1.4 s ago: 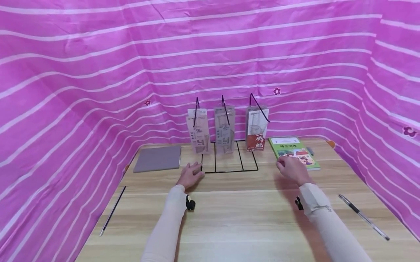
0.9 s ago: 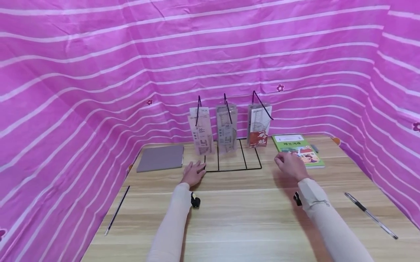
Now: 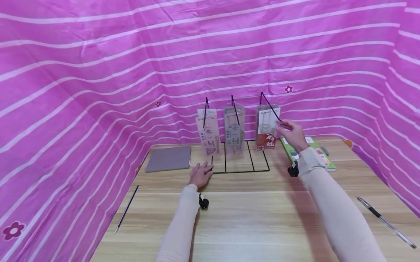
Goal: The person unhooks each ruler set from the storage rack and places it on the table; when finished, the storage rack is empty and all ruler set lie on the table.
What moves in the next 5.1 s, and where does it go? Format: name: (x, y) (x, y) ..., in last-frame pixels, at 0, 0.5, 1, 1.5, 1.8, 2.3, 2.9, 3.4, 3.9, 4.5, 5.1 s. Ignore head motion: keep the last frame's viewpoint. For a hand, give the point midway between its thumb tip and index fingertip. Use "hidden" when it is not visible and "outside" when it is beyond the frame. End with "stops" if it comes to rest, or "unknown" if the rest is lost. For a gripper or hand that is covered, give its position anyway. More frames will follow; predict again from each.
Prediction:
red and white ruler set: (268, 129) (267, 130) (268, 136) (272, 142) (274, 146) (278, 152) (283, 157) (288, 171) (294, 193) (299, 204) (300, 205)
right hand: (276, 125) (273, 124) (275, 127) (278, 132) (280, 135) (285, 140) (292, 142) (295, 155) (295, 175) (299, 189) (299, 190)

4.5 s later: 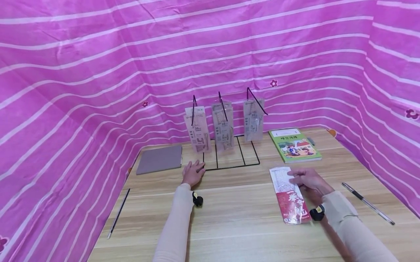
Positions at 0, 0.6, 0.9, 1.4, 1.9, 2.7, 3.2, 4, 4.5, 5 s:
clear grey ruler set: (253, 120) (253, 120) (253, 120) (253, 120) (253, 120) (247, 121) (250, 128) (258, 137) (260, 144) (264, 148)
right hand: (289, 180) (288, 181) (286, 175) (277, 136) (262, 120) (257, 116) (258, 118) (263, 125) (265, 131) (269, 135)

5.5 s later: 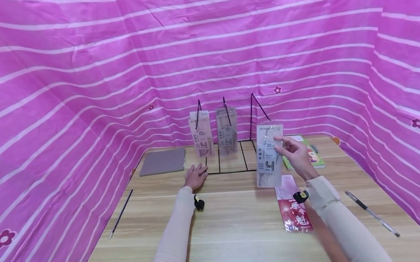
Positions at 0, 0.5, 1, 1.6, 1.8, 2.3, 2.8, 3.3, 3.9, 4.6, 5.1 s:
clear grey ruler set: (270, 156) (267, 172) (265, 195) (266, 200) stops
clear grey ruler set: (227, 132) (227, 132) (227, 132) (227, 132) (227, 132) (227, 132) (227, 132) (227, 132) (225, 132) (228, 144) (231, 149)
right hand: (275, 142) (269, 156) (263, 179) (264, 186) (264, 188) (261, 169) (246, 140) (233, 128) (230, 129) (231, 131) (233, 137)

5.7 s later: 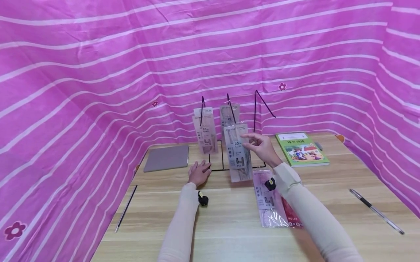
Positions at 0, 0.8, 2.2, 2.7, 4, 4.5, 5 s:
clear grey ruler set: (238, 153) (242, 162) (245, 198) stops
clear grey ruler set: (230, 115) (230, 115) (230, 115) (230, 115) (227, 124) (227, 129) (231, 138)
right hand: (241, 141) (245, 148) (245, 184) (245, 161) (233, 121) (234, 123) (236, 126)

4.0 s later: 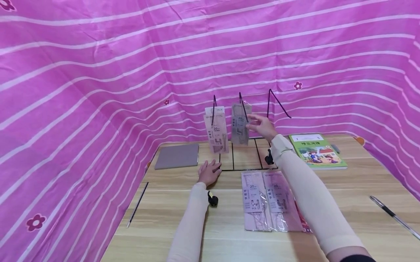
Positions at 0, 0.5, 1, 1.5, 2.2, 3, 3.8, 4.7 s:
clear grey ruler set: (241, 124) (240, 130) (244, 139) (247, 145) (252, 156) (238, 190) (230, 200) (230, 201)
right hand: (245, 121) (246, 123) (248, 126) (251, 134) (256, 142) (239, 174) (233, 187) (267, 156)

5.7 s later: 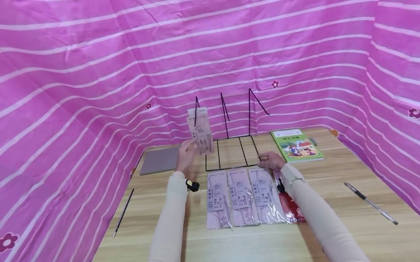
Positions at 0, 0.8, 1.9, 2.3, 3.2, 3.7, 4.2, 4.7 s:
pale pink ruler set: (200, 131) (201, 131) (198, 149) (197, 155) (193, 187) (194, 198) stops
left hand: (194, 142) (194, 129) (190, 139) (189, 144) (185, 172) (188, 184) (188, 187) (188, 189)

